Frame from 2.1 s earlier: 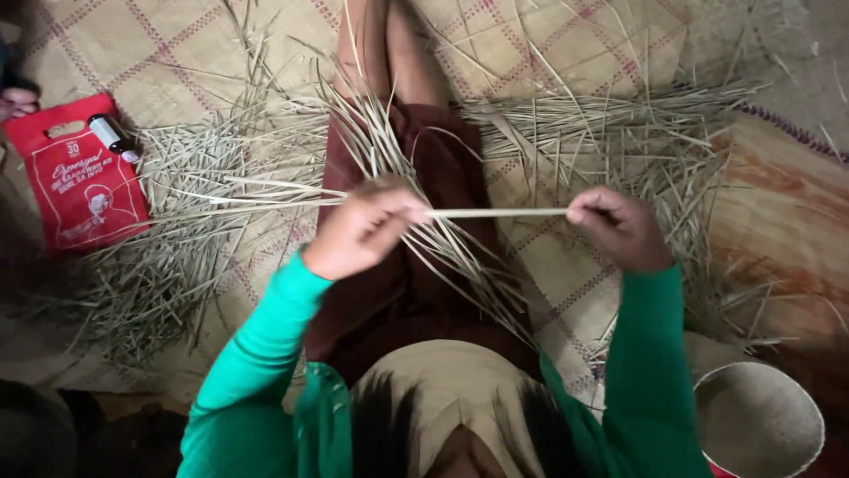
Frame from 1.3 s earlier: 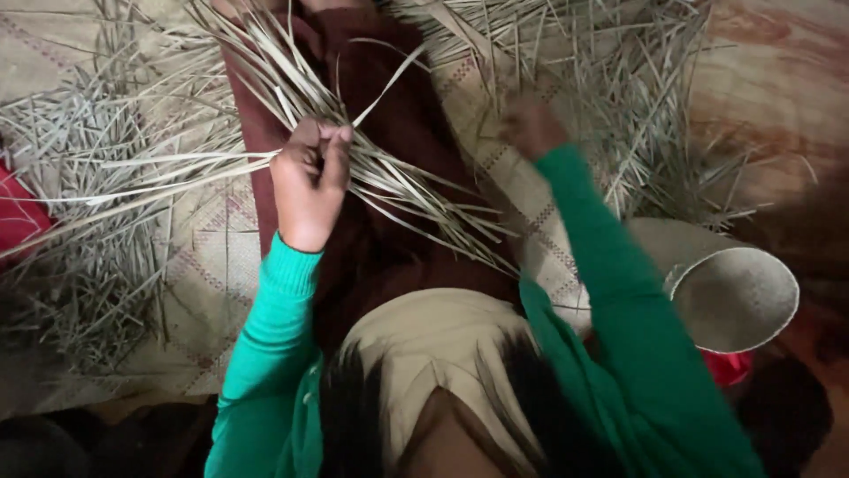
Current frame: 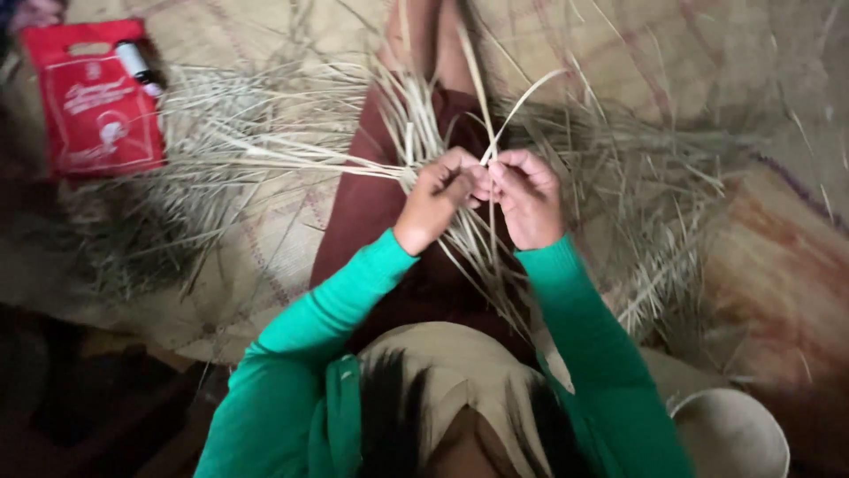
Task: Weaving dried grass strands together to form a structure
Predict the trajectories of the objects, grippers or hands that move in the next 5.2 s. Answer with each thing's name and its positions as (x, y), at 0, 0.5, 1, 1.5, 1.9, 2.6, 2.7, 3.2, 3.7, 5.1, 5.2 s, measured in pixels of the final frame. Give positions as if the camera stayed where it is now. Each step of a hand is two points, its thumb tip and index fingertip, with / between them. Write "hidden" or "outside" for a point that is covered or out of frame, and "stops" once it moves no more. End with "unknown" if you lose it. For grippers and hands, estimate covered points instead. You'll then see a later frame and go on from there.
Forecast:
long dried grass strand: (504, 126) (465, 125) (427, 116) (431, 144) hidden hidden hidden hidden hidden hidden hidden
long dried grass strand: (492, 166) (478, 201) (464, 195) (446, 193) (418, 134) (513, 173) (469, 114) (432, 174) (577, 163) (456, 138) (457, 138)
left hand: (471, 175)/(482, 175) (462, 161)/(469, 160) (444, 159)/(453, 162) (431, 177)/(437, 166) (414, 152)/(407, 136) (123, 79)/(130, 76) (124, 127)/(132, 118) (375, 115)/(380, 91) (189, 41)/(199, 97) (437, 142)/(449, 146) (436, 142)/(443, 150)
right hand: (498, 170)/(499, 165) (475, 160)/(478, 152) (450, 141)/(423, 128) (491, 129)/(474, 123) (443, 164)/(442, 130) (580, 188)/(577, 193) (592, 175)/(589, 180) (479, 202)/(471, 181) (589, 183)/(576, 175) (472, 133)/(472, 132) (480, 132)/(479, 136)

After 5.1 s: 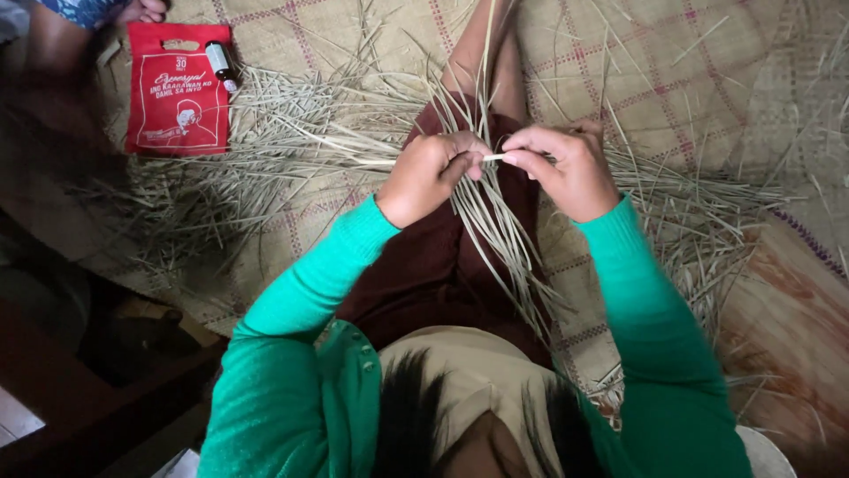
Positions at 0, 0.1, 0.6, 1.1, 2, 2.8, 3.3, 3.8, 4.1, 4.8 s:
woven bundle of dried grass: (458, 173) (458, 173) (458, 173) (458, 173) (458, 173) (467, 187) (464, 193) (460, 185) (455, 182) (451, 182)
long dried grass strand: (494, 157) (494, 157) (479, 202) (620, 150) (473, 189) (479, 184) (478, 192) (467, 183) stops
left hand: (475, 157)/(486, 163) (474, 158)/(479, 166) (363, 229)/(365, 236) (90, 162)/(98, 170) (476, 195)/(469, 184) (466, 190)/(465, 190) (469, 193)/(468, 196) (448, 184)/(455, 180) (453, 184)/(457, 176) (454, 178)/(457, 172)
right hand: (508, 153)/(509, 153) (516, 154)/(514, 158) (619, 172)/(619, 164) (637, 166)/(638, 163) (493, 196)/(496, 200) (495, 187)/(488, 186) (489, 195)/(485, 200) (485, 187)/(473, 179) (473, 186)/(468, 178) (483, 177)/(476, 174)

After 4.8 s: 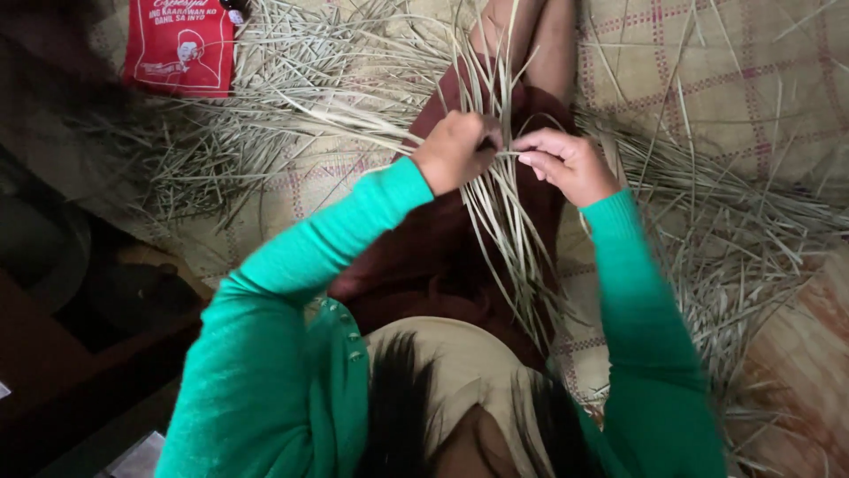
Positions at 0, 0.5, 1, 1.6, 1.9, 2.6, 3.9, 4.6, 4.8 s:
woven bundle of dried grass: (488, 153) (483, 156) (445, 193) (479, 172) (484, 167) (484, 164) (485, 153) stops
long dried grass strand: (508, 153) (495, 158) (440, 184) (475, 165) (481, 169) (481, 167) hidden hidden hidden
left hand: (495, 152)/(499, 146) (481, 159)/(458, 133) (420, 191)/(414, 185) (448, 171)/(442, 173) (450, 179)/(452, 169) (452, 178)/(458, 162) (463, 162)/(466, 152) (470, 152)/(472, 149) (474, 154)/(473, 150)
right hand: (527, 155)/(519, 150) (511, 159)/(518, 160) (461, 187)/(467, 182) (499, 167)/(499, 164) (509, 166)/(518, 168) (507, 163)/(516, 166) (468, 162)/(466, 165) (477, 178)/(482, 164) (480, 181)/(484, 172)

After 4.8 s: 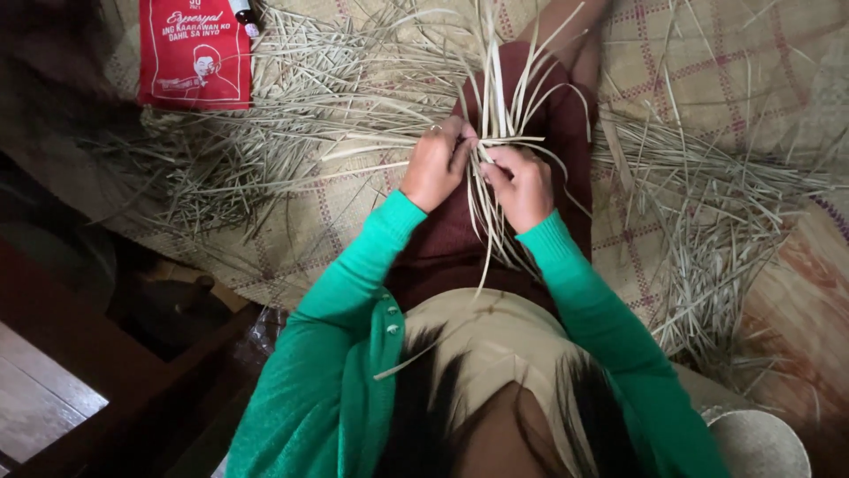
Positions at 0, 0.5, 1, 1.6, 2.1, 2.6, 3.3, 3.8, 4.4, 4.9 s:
left hand: (474, 143)/(472, 140) (479, 153)/(474, 146) (483, 153)/(476, 145) (474, 147)/(477, 143) (484, 142)/(474, 145) (482, 153)/(481, 145) (487, 146)/(480, 141) (489, 152)/(485, 146) (492, 149)/(492, 150) (494, 152)/(492, 145)
right hand: (481, 170)/(484, 161) (503, 143)/(488, 130) (482, 125)/(492, 128) (488, 164)/(481, 157) (487, 165)/(492, 161) (509, 136)/(495, 136) (493, 127)/(493, 113) (495, 126)/(492, 135) (498, 123)/(492, 129) (497, 122)/(497, 128)

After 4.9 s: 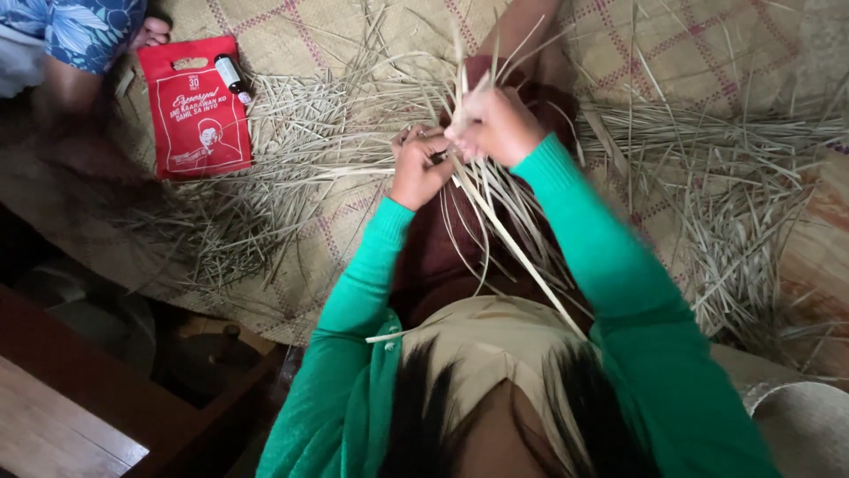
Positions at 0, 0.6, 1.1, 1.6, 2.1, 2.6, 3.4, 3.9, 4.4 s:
right hand: (459, 131)/(460, 137) (468, 177)/(462, 177) (472, 155)/(467, 155) (458, 140)/(465, 139) (472, 138)/(478, 140) (468, 156)/(469, 167) (472, 174)/(465, 172) (489, 162)/(477, 161) (476, 146)/(480, 140)

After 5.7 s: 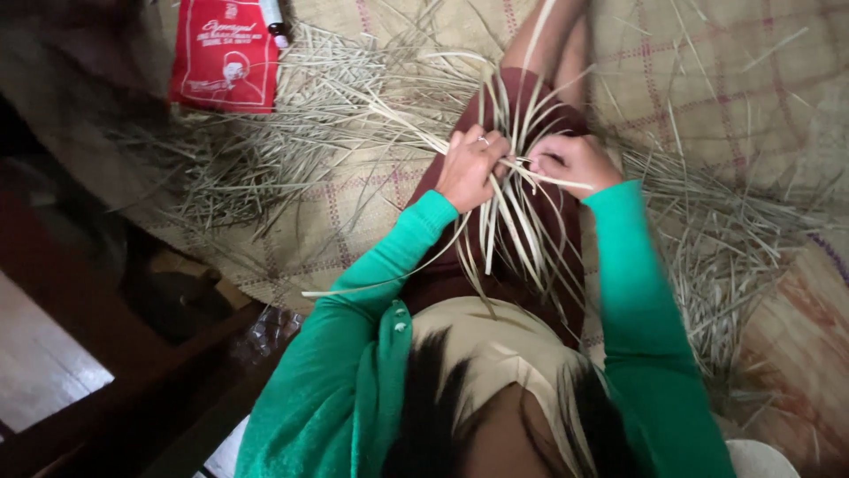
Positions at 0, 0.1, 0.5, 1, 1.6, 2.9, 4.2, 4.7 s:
right hand: (539, 163)/(532, 161) (539, 158)/(535, 159) (550, 156)/(552, 162) (539, 138)/(538, 145) (515, 151)/(519, 157) (521, 161)/(516, 160) (508, 170)/(504, 168) (523, 130)/(528, 136)

